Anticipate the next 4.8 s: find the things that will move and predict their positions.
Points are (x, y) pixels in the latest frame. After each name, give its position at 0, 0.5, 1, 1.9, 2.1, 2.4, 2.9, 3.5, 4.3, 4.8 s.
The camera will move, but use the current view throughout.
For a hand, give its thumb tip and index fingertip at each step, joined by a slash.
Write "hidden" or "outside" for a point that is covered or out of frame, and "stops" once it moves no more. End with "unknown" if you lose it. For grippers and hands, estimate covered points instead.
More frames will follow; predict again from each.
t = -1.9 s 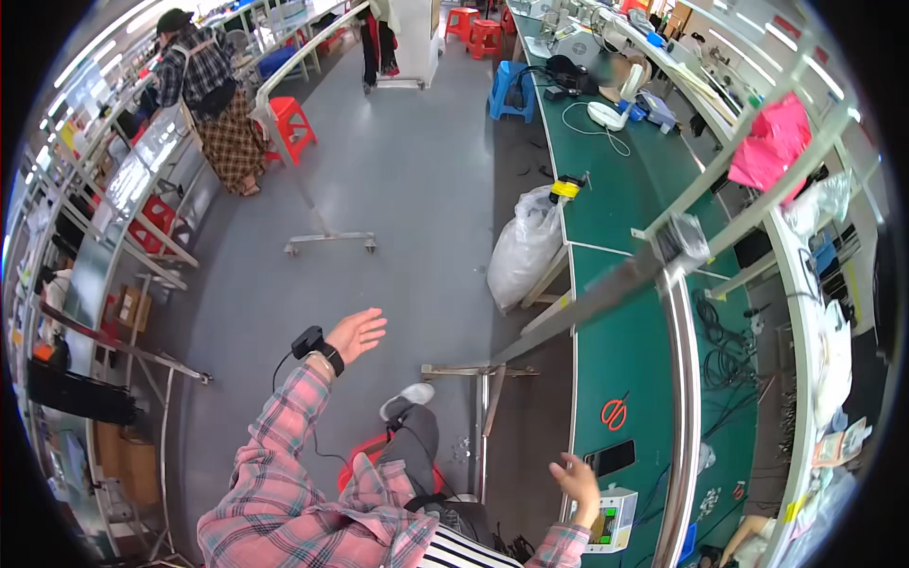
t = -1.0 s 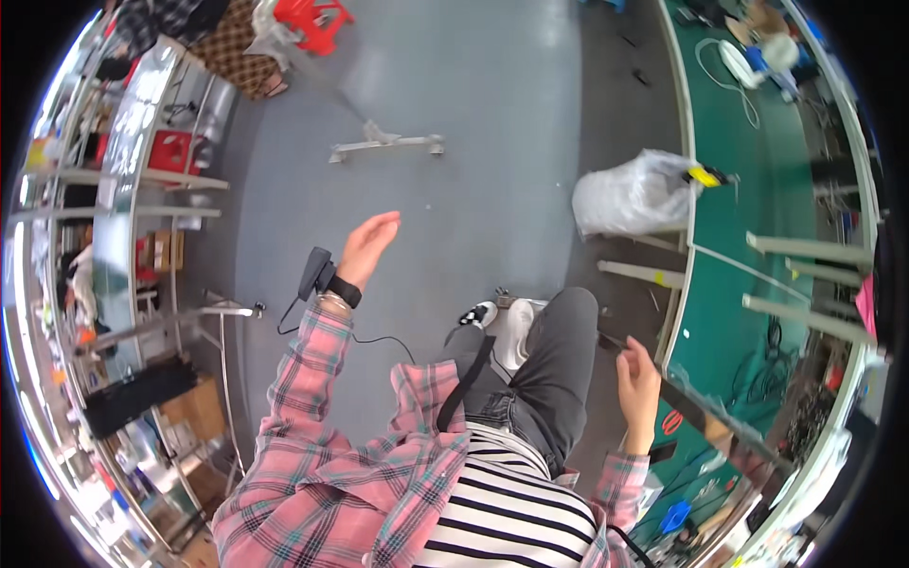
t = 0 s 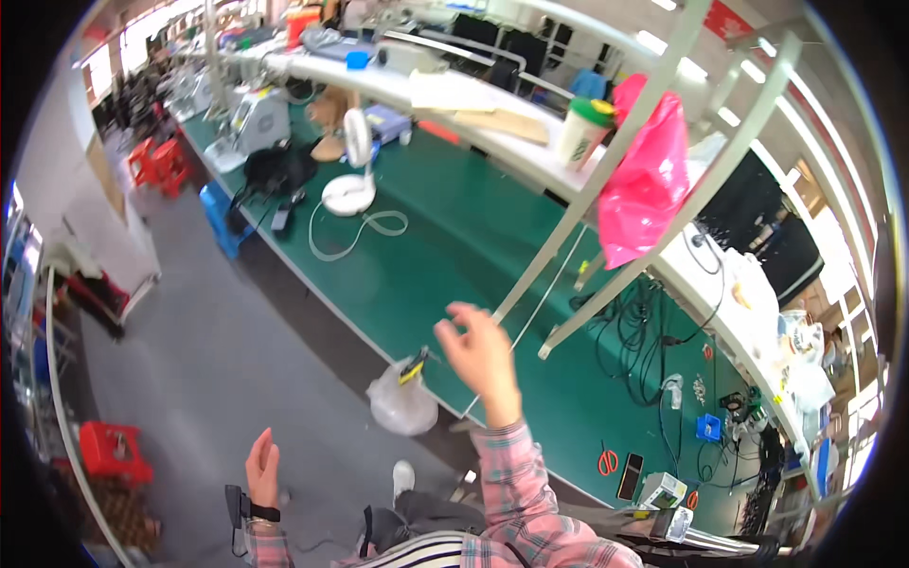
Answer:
pink plastic bag: (643, 173) (643, 173) (656, 184) (666, 195) (664, 192) (660, 191) (650, 200) (665, 183) stops
white toilet paper roll: hidden hidden hidden hidden (667, 185) (673, 186) (672, 151) (752, 205) (565, 334) (567, 353)
left hand: (272, 451)/(267, 434) (319, 350)/(323, 326) (606, 241)/(620, 187) (625, 219)/(630, 210) (626, 231)/(632, 215) (637, 256)/(644, 222) (650, 256)/(649, 216) (633, 250)/(637, 203) (537, 333)/(539, 319) (518, 384)/(517, 378)
right hand: (446, 330)/(458, 313) (679, 169)/(693, 164) (699, 228)/(704, 231) (672, 210)/(680, 164) (664, 216)/(674, 163) (664, 209)/(683, 172) (678, 188)/(688, 161) (760, 262)/(771, 239) (551, 372)/(581, 360) (568, 392)/(573, 375)

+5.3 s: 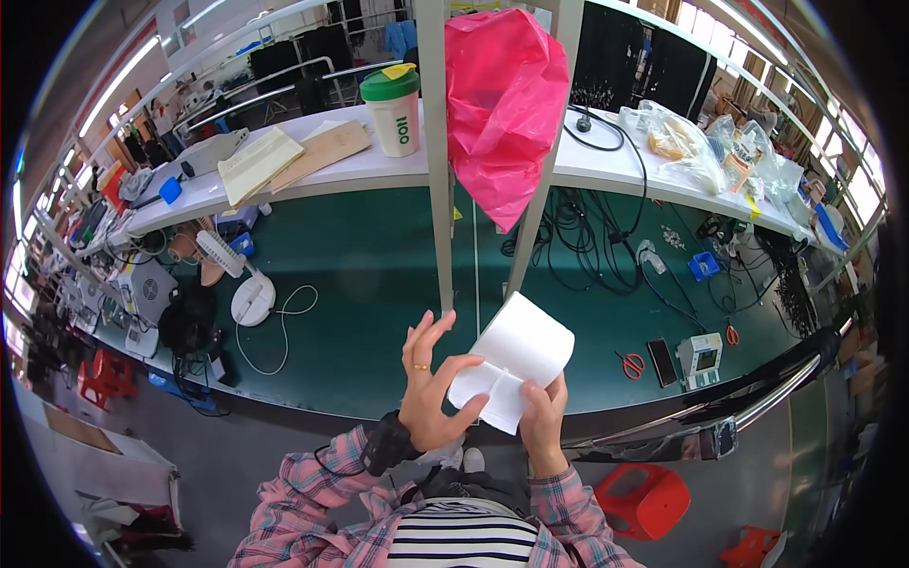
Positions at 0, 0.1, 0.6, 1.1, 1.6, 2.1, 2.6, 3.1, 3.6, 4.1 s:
white toilet paper roll: (525, 342) (526, 342) (540, 338) (542, 337) (555, 319) (539, 347) (550, 341) (615, 311) (652, 226) (590, 312)
small crumpled piece of toilet paper: hidden hidden hidden hidden hidden hidden (484, 396) (469, 396) (427, 366) (433, 477)
left hand: (484, 401)/(480, 375) (487, 398)/(482, 373) (509, 404)/(502, 397) (492, 370)/(486, 353) (444, 406)/(441, 382) (503, 361)/(495, 318) (500, 357)/(502, 351) (467, 396)/(472, 393) (423, 358)/(433, 341) (436, 494)/(440, 494)
right hand: (530, 382)/(535, 349) (529, 382)/(539, 348) (521, 383)/(559, 350) (543, 378)/(559, 345) (600, 338)/(560, 321) (595, 342)/(560, 320) (589, 349)/(561, 330) (660, 337)/(644, 312) (719, 296)/(700, 245) (653, 327)/(634, 302)

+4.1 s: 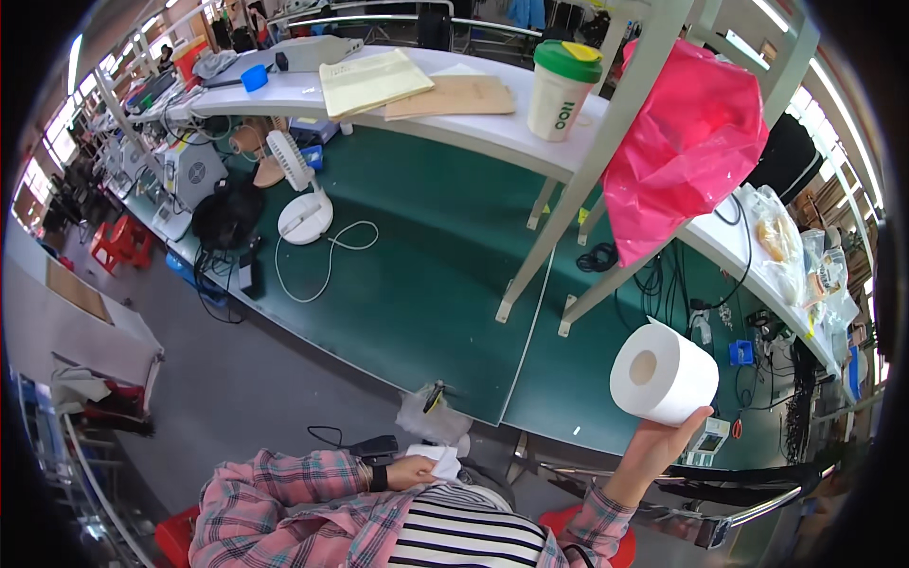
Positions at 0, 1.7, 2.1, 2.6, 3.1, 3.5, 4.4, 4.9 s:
white toilet paper roll: (663, 373) (636, 425) (631, 421) (621, 401) (600, 385) (549, 373) (510, 361) (510, 370)
small crumpled piece of toilet paper: (435, 461) (557, 538) (507, 545) (445, 547) (488, 370) (486, 395) (456, 401) (460, 395)
left hand: (432, 480)/(433, 480) outside (607, 567)/outside (521, 517)/(517, 530) (498, 366)/(507, 363) (518, 380)/(527, 382) (486, 393)/(486, 376) (461, 360)/(496, 365)
right hand: (712, 414)/(700, 380) (671, 450)/(660, 424) (664, 441)/(652, 422) (667, 425)/(650, 402) (633, 415)/(635, 379) (587, 412)/(600, 365) (534, 364)/(539, 341) (508, 406)/(511, 403)

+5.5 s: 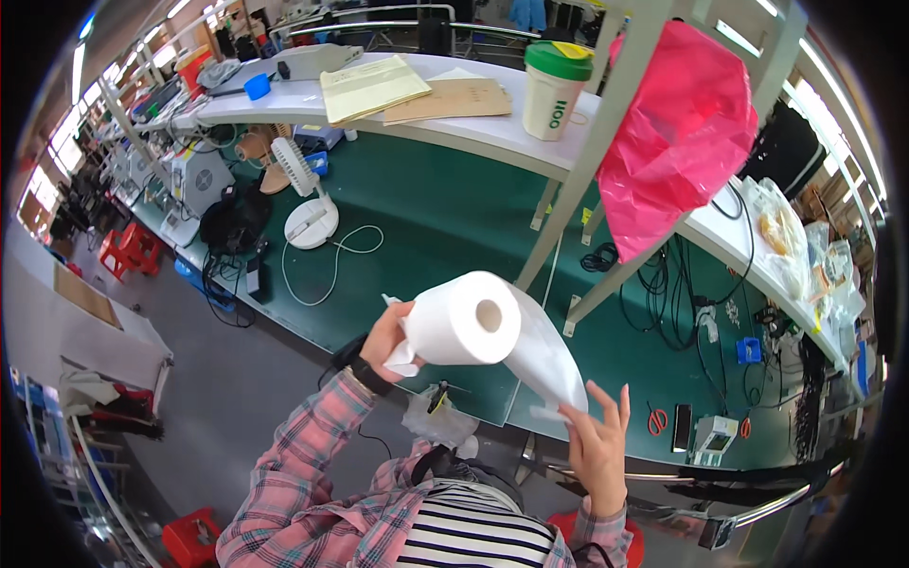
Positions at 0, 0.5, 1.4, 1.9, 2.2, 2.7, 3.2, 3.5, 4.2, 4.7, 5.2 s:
white toilet paper roll: (464, 321) (441, 416) (423, 456) (444, 452) (445, 455) (441, 444) (425, 451) (423, 451) (428, 423) (436, 449) (434, 431)
small crumpled piece of toilet paper: (401, 349) (379, 382) (382, 421) (397, 422) (414, 414) (410, 414) (399, 421) (397, 425) (402, 388) (422, 404) (423, 400)
long folded strip of toilet paper: (547, 362) (541, 361) (529, 403) (583, 398) (586, 406) (588, 408) (588, 417) (584, 415) (548, 365) (470, 415) (472, 404)
left hand: (405, 305)/(438, 305) (409, 383)/(429, 382) (413, 427)/(419, 435) (422, 443)/(429, 436) (428, 440)/(429, 434) (422, 436)/(427, 430) (412, 442)/(411, 443) (402, 449)/(407, 445) (418, 405)/(414, 408) (435, 426)/(432, 427) (438, 420)/(434, 411)
right hand: (574, 425)/(568, 412) (600, 354)/(576, 326) (614, 366)/(606, 358) (688, 347)/(681, 338) (704, 348)/(697, 339) (719, 364)/(713, 358) (725, 360)/(719, 354) (726, 356)/(720, 351) (630, 371)/(627, 366) (471, 457)/(468, 441) (480, 415)/(472, 392)

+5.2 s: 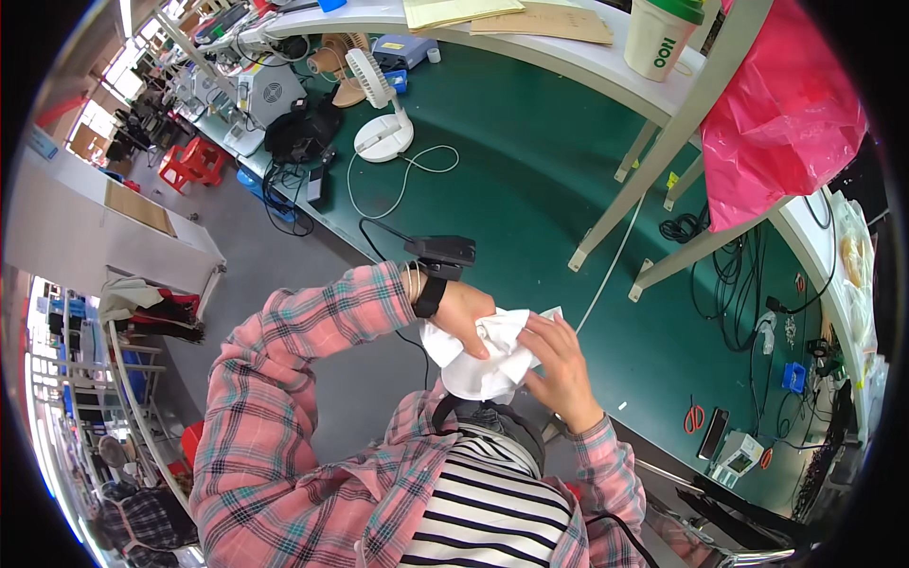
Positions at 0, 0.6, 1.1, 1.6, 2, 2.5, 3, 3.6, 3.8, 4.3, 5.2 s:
pink plastic bag: (781, 114) (781, 114) (781, 114) (781, 114) (781, 114) (781, 114) (781, 114) (780, 142) (796, 143) (794, 122) (765, 87)
white toilet paper roll: (476, 369) (410, 335) (438, 378) (470, 391) (462, 403) (474, 405) (517, 306) (795, 48) (792, 60) (766, 68) hidden
small crumpled piece of toilet paper: (472, 334) (406, 286) (444, 341) (489, 341) (483, 357) (484, 355) (455, 250) (725, 79) (782, 114) (729, 139) (619, 193)
long folded strip of toilet paper: (523, 348) (593, 370) (574, 386) (498, 403) (492, 410) (521, 424) (615, 389) (764, 196) (773, 236) (784, 202) (724, 169)
left hand: (483, 358)/(481, 348) (405, 314)/(405, 303) (449, 366)/(442, 360) (494, 373)/(490, 372) (485, 386)/(483, 384) (478, 389)/(487, 382) (476, 298)/(504, 280) (773, 98)/(760, 31) (786, 118)/(788, 68) (758, 97)/(777, 79) (610, 177)/(664, 157)
right hand: (528, 362)/(526, 336) (713, 354)/(698, 367) (654, 385)/(645, 386) (507, 381)/(518, 369) (487, 408)/(512, 375) (507, 415)/(525, 399) (635, 366)/(633, 364) (784, 185)/(789, 152) (794, 208)/(802, 187) (793, 202)/(813, 161) (745, 137)/(743, 59)

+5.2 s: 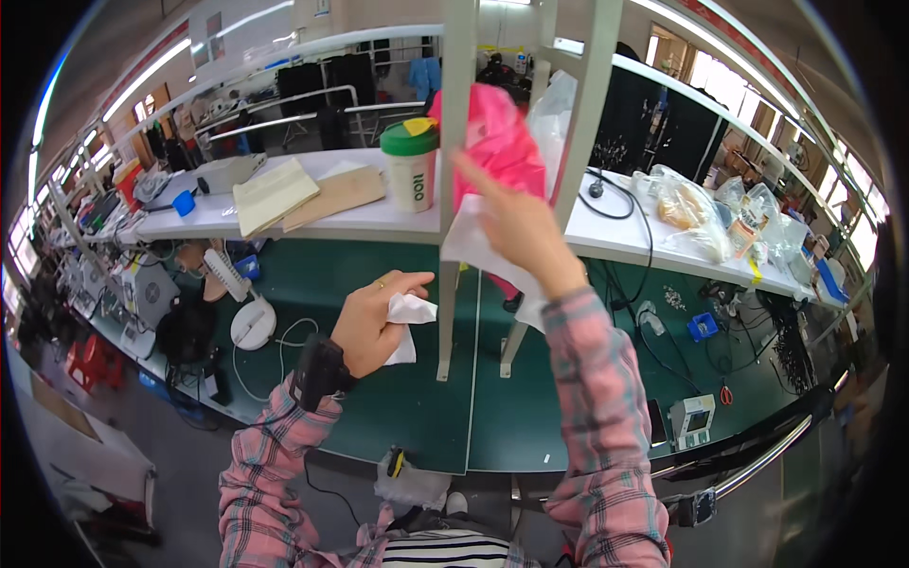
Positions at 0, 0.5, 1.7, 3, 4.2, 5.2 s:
small crumpled piece of toilet paper: (406, 321) (430, 387) (408, 435) (422, 492) (411, 486) (397, 515)
long folded strip of toilet paper: (486, 253) (508, 342) (496, 427) outside (499, 554) hidden
left hand: (397, 313)/(427, 279) (463, 389)/(466, 371) (436, 438)/(449, 436) (446, 490)/(453, 495) (412, 477)/(424, 470) (397, 511)/(407, 509)
right hand: (497, 215)/(468, 159) (544, 286)/(571, 230) (521, 452)/(513, 428) outside (506, 563)/(504, 559) (440, 550)/(443, 543)

